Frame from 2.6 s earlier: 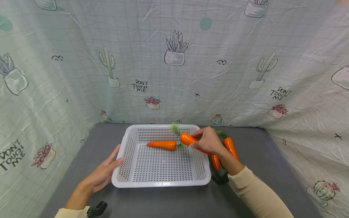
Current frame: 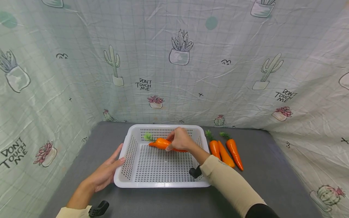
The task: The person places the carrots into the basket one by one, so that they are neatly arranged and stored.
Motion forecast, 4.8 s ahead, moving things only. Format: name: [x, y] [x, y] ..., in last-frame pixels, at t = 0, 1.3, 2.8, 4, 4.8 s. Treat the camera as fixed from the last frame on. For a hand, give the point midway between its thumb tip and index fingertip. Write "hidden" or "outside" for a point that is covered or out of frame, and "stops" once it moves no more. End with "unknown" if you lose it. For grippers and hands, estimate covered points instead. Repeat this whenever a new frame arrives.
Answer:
right hand: [164, 146] [161, 149] [164, 143] [174, 136] [184, 132]

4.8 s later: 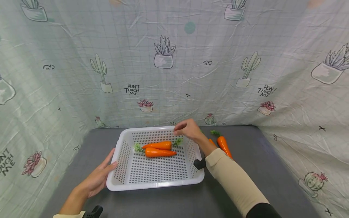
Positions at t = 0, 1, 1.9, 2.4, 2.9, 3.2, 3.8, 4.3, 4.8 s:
right hand: [173, 132] [189, 130] [204, 132] [209, 133] [215, 135] [218, 137] [223, 139] [224, 142] [223, 145]

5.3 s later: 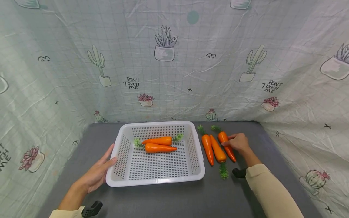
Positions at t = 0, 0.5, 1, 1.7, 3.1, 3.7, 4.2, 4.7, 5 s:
orange toy carrot with green top: [227, 145] [226, 141] [225, 138] [221, 135] [208, 133] [200, 134] [195, 134] [191, 134] [188, 135]
right hand: [224, 142] [222, 137] [221, 133] [216, 130] [204, 130] [196, 132] [190, 132] [187, 133] [183, 133]

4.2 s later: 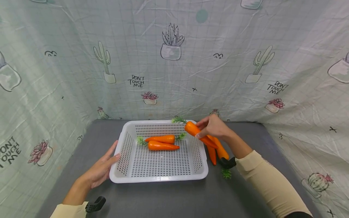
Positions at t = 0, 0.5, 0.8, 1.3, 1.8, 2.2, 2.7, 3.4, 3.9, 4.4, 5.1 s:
orange toy carrot with green top: [200, 134] [196, 135] [193, 135] [187, 136] [183, 137] [180, 138] [177, 139] [170, 139] [166, 140] [164, 142] [164, 144]
right hand: [195, 132] [191, 133] [187, 133] [181, 134] [177, 136] [175, 137] [170, 138] [163, 139] [160, 140] [158, 142] [159, 144]

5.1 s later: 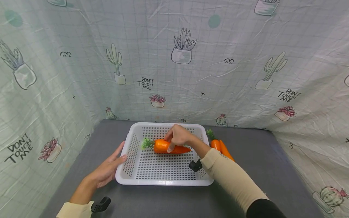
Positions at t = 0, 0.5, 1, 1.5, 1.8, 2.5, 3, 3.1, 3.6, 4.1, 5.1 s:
orange toy carrot with green top: [170, 147] [170, 149] [170, 150] [169, 152] [169, 153] [168, 156] stops
right hand: [165, 147] [165, 149] [164, 151] [165, 152] [164, 154] [163, 157] [164, 157] [164, 157] [165, 158] [166, 157] [187, 137]

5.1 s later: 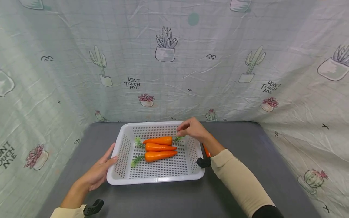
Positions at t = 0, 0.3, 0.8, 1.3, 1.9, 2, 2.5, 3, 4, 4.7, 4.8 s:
lighter orange toy carrot with green top: [217, 150] [217, 150] [217, 150] [217, 150] [217, 150] [217, 150] [217, 150] [216, 149] [216, 143] [208, 142] [207, 142]
right hand: [176, 133] [185, 132] [196, 134] [207, 138] [214, 142] [215, 144] [214, 148] [215, 150] [215, 144] [208, 143] [206, 143]

